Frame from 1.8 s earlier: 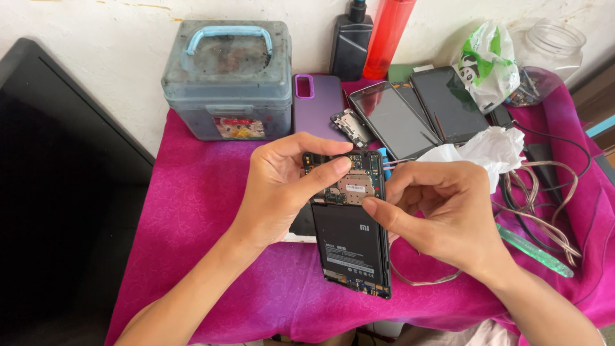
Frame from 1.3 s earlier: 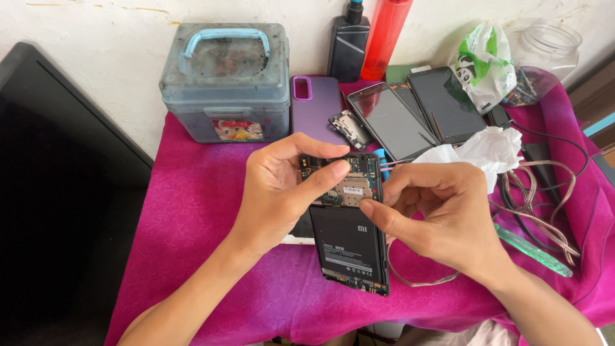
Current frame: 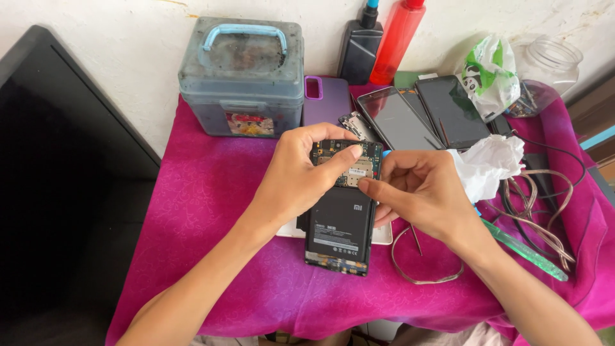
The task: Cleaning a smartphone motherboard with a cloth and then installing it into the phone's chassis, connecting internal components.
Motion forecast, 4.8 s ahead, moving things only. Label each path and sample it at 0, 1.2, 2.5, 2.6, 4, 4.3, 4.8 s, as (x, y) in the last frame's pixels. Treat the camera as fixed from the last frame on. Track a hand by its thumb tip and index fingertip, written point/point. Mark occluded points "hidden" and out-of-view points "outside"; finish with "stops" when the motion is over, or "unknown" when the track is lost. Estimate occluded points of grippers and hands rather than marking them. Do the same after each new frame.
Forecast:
opened black smartphone chassis with battery: (342, 210) (344, 209) (342, 217) (348, 217) (364, 190) (368, 205) (374, 217)
smartphone motherboard with metal shields: (350, 169) (347, 171) (347, 178) (359, 180) (384, 156) (390, 177) (396, 194)
left hand: (358, 148)/(359, 145) (351, 150)/(351, 139) (359, 172)/(360, 157) (366, 186)/(367, 131) (347, 162)/(371, 160) (358, 178)/(385, 161) (365, 200)/(378, 192)
right hand: (358, 183)/(385, 198) (362, 185)/(377, 193) (365, 208)/(377, 201) (376, 205)/(398, 204) (401, 161)/(408, 127) (400, 158)/(398, 147) (411, 185)/(410, 165)

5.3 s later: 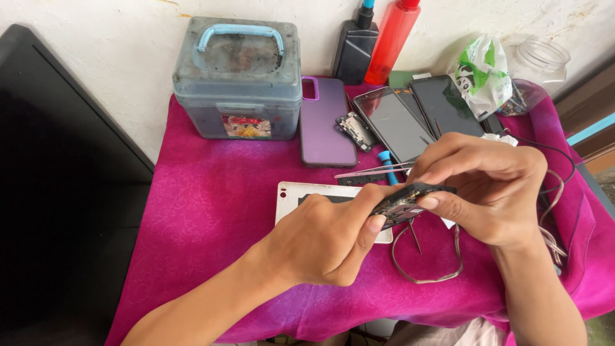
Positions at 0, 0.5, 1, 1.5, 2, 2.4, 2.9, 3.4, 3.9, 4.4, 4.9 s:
opened black smartphone chassis with battery: (400, 205) (410, 210) (401, 203) (361, 197) (362, 194) (349, 202) (332, 218) (330, 221) (323, 225) (319, 230) (320, 230)
smartphone motherboard with metal shields: (407, 207) (416, 212) (405, 207) (385, 161) (383, 165) (371, 168) (351, 171) (349, 174) (345, 180) (343, 186) (344, 187)
left hand: (375, 220)/(397, 186) (387, 226)/(402, 198) (391, 227)/(395, 184) (378, 194)/(368, 180) (380, 197)/(365, 165) (368, 198)/(358, 153) (350, 199)/(332, 134) (349, 200)/(326, 137) (345, 204)/(330, 157) (344, 210)/(339, 197) (348, 211)/(348, 200)
right hand: (420, 199)/(426, 182) (425, 206)/(429, 193) (419, 193)/(423, 169) (383, 182)/(402, 133) (415, 149)/(417, 144) (401, 166)/(400, 161) (389, 179)/(374, 166) (377, 184)/(371, 167) (377, 188)/(367, 173) (370, 196)/(366, 182) (371, 194)/(369, 180)

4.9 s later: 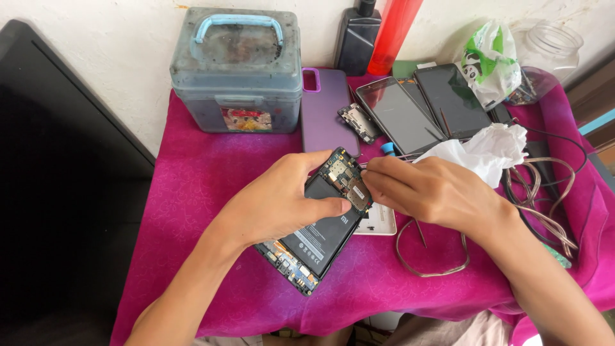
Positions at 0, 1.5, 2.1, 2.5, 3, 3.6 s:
opened black smartphone chassis with battery: (322, 225) (347, 195) (349, 191) (350, 191) (350, 190) (357, 209)
smartphone motherboard with metal shields: (347, 181) (364, 154) (367, 152) (370, 154) (373, 158) (384, 173)
left hand: (350, 205)/(351, 194) (363, 170)/(358, 148) (365, 173)/(358, 146) (368, 173)/(360, 144) (366, 183)/(360, 147) (370, 194)/(372, 171)
right hand: (375, 188)/(373, 174) (372, 184)/(380, 147) (379, 174)/(384, 139) (378, 174)/(389, 140) (377, 188)/(394, 150) (403, 164)/(412, 163)

